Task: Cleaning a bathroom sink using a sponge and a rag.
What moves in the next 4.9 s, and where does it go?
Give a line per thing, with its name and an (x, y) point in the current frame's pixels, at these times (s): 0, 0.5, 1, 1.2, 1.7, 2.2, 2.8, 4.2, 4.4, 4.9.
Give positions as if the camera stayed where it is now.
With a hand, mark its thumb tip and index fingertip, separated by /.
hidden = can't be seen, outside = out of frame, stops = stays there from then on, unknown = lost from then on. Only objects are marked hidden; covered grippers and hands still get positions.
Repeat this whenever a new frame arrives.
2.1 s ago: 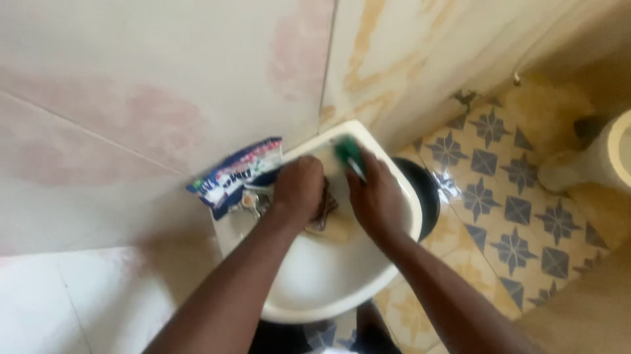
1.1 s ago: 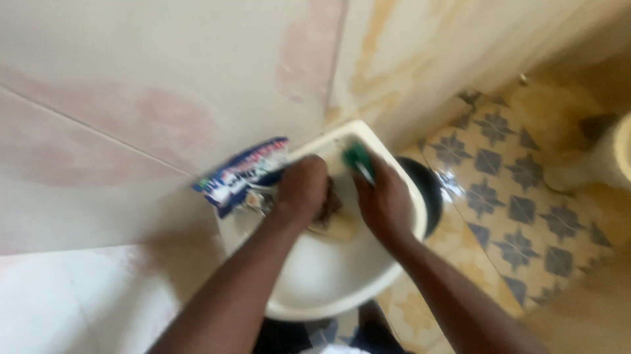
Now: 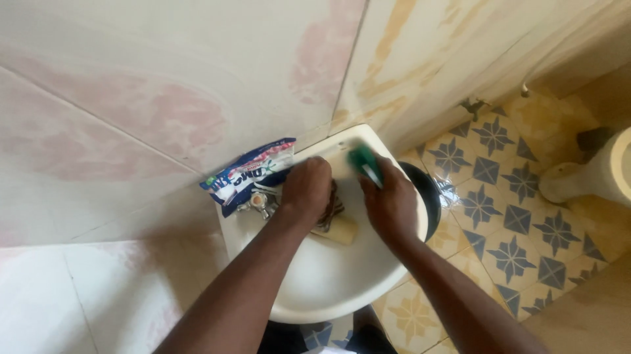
green scrub brush: (368, 168) (341, 166) (339, 165) (343, 171) (366, 177) (373, 178) (368, 174) (396, 230) (399, 230) (407, 228)
brown striped rag: (331, 208) (328, 209) (329, 210) (331, 211) (331, 204) (333, 205) (330, 203) (354, 172) (348, 160) (351, 159)
left hand: (322, 177)/(322, 179) (323, 172)/(323, 177) (322, 174)/(322, 178) (323, 175)/(322, 181) (321, 176)/(320, 178) (319, 176)/(321, 177) (320, 176)/(320, 178) (346, 159)/(342, 152) (368, 176)/(362, 145) (365, 175)/(370, 163)
right hand: (362, 177)/(369, 159) (339, 175)/(345, 151) (338, 177)/(343, 152) (340, 182)/(341, 159) (360, 188)/(370, 160) (364, 189)/(377, 160) (361, 183)/(370, 156) (399, 224)/(389, 226) (402, 224)/(392, 227) (410, 223)/(398, 225)

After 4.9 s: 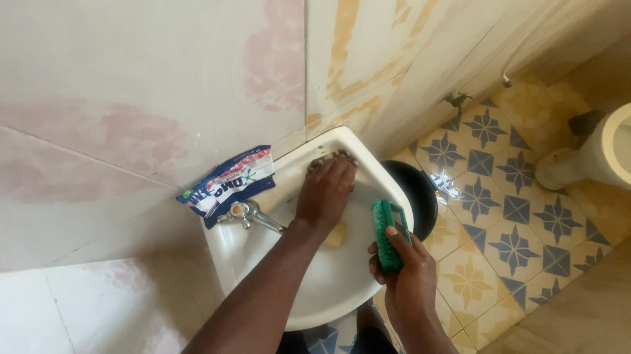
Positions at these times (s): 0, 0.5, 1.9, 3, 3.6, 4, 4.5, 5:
green scrub brush: (390, 234) (398, 231) (392, 243) (386, 231) (348, 229) (344, 205) (343, 177) (334, 172)
brown striped rag: (332, 166) (340, 180) (327, 172) (310, 200) (324, 272) (317, 242) (299, 250) (301, 252)
left hand: (347, 181)/(352, 169) (353, 194)/(363, 192) (327, 179)/(329, 168) (304, 184)/(304, 165) (345, 247)/(338, 222) (333, 207)/(328, 204) (299, 201)/(289, 189) (306, 219)/(298, 218)
right hand: (392, 228)/(382, 230) (401, 229)/(390, 225) (379, 241)/(390, 238) (378, 233)/(386, 232) (368, 233)/(352, 243) (349, 217)/(354, 209) (331, 195)/(351, 191) (340, 188)/(339, 155)

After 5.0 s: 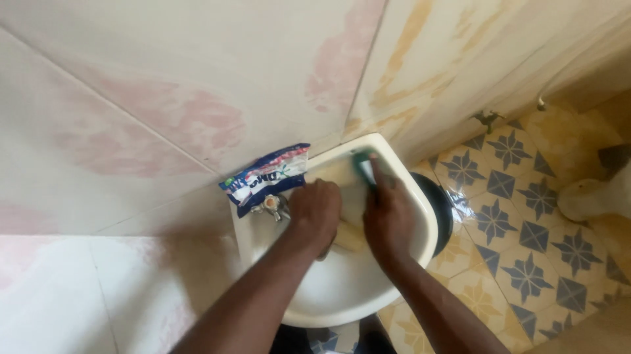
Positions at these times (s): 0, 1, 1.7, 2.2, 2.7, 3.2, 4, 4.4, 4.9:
green scrub brush: (367, 174) (332, 186) (369, 169) (365, 170) (350, 177) (333, 187) (327, 184) (359, 173) (340, 184)
brown striped rag: (323, 248) hidden (333, 220) (328, 236) (335, 221) (328, 228) (323, 241) (327, 227) (327, 228)
left hand: (331, 217)/(324, 214) (322, 219)/(320, 211) (325, 220)/(319, 201) (331, 228)/(323, 221) (323, 205)/(323, 197) (327, 213)/(321, 208) (323, 213)/(320, 210) (322, 218)/(317, 207) (325, 218)/(317, 204)
right hand: (371, 190)/(374, 158) (337, 206)/(325, 176) (374, 187)/(376, 158) (353, 206)/(343, 184) (365, 196)/(355, 186) (345, 208)/(326, 181) (334, 207)/(323, 182) (371, 189)/(367, 184) (358, 201)/(347, 192)

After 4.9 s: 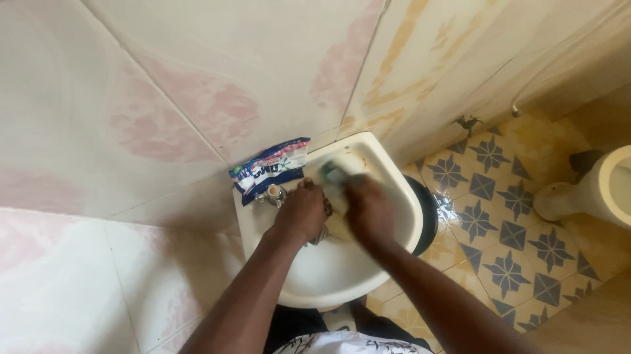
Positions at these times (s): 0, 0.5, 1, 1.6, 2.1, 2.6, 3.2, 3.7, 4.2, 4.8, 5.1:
green scrub brush: (335, 176) (332, 179) (330, 176) (331, 178) (328, 180) (343, 171) (324, 173) (363, 169) (365, 176) (345, 176) (374, 176)
left hand: (321, 208)/(314, 196) (320, 205)/(315, 196) (319, 200)/(316, 193) (320, 204)/(315, 195) (330, 204)/(318, 195) (322, 205)/(317, 193) (323, 200)/(320, 195) (316, 200)/(313, 191) (313, 198)/(309, 186) (314, 200)/(312, 193) (315, 203)/(306, 182)
right hand: (351, 191)/(342, 183) (344, 197)/(323, 177) (345, 195)/(329, 176) (348, 193)/(339, 182) (337, 199)/(320, 175) (358, 195)/(349, 181) (335, 195)/(330, 181) (368, 187)/(367, 182) (369, 191)/(367, 166) (353, 194)/(345, 168) (378, 199)/(371, 163)

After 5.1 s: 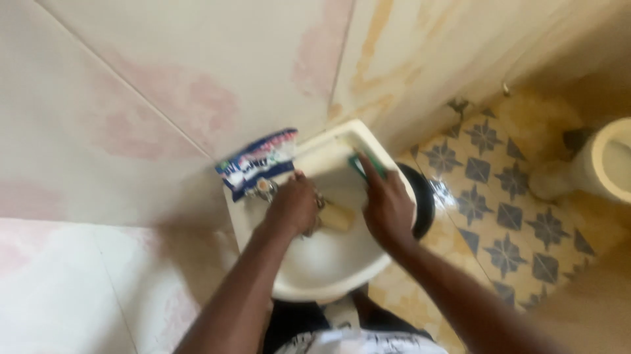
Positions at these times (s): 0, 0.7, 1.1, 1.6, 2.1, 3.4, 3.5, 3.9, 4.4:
green scrub brush: (366, 168) (351, 155) (370, 207) (380, 207) (400, 198) (417, 191) (416, 191) (417, 191) (429, 183)
brown striped rag: (317, 211) (316, 209) (327, 186) (330, 160) (347, 156) (330, 163) (333, 165) (343, 165) (380, 172)
left hand: (310, 198)/(300, 179) (307, 195)/(306, 190) (322, 181)/(320, 170) (355, 163)/(330, 151) (364, 161)/(363, 159) (350, 166)/(356, 145) (362, 167)/(365, 145) (375, 168)/(374, 148) (385, 167)/(384, 162)
right hand: (371, 191)/(363, 155) (357, 174)/(351, 140) (367, 221)/(379, 192) (372, 224)/(382, 194) (396, 209)/(406, 185) (413, 199)/(422, 176) (412, 200)/(421, 177) (416, 201)/(421, 175) (427, 195)/(435, 167)

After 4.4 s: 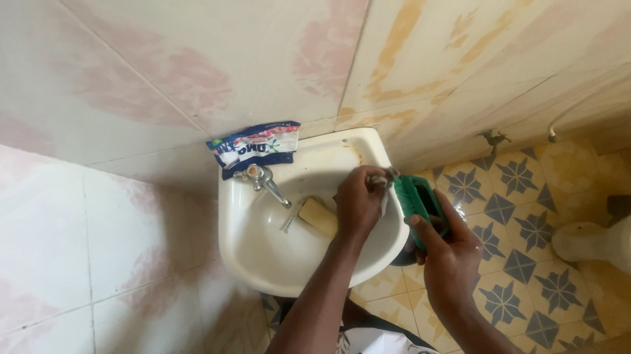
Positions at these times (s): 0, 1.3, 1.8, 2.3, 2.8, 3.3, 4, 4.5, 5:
green scrub brush: (421, 210) (333, 210) stops
brown striped rag: (376, 184) (312, 272) (342, 234) (371, 168) (336, 147) (340, 150) stops
OMO detergent packet: (255, 148) (255, 148) (255, 148) (255, 148) (257, 141) (219, 164) (149, 204) (205, 223) (286, 240)
pink disposable razor: hidden hidden hidden hidden hidden (275, 157) (253, 159) (294, 144) (297, 240)
left hand: (383, 180)/(383, 174) (283, 253)/(296, 252) (331, 251)/(339, 218) (216, 151)/(179, 138) (224, 151)/(218, 156) (180, 180)/(185, 178) (109, 235)/(121, 219) (161, 254)/(169, 233) (253, 267)/(262, 247)
right hand: (415, 222)/(435, 194) (343, 232)/(338, 199) (346, 243)/(332, 236) (373, 184)/(371, 162) (340, 171)/(355, 131) (324, 175)/(344, 140) (272, 167)/(271, 156) (311, 158)/(311, 150) (315, 254)/(318, 240)

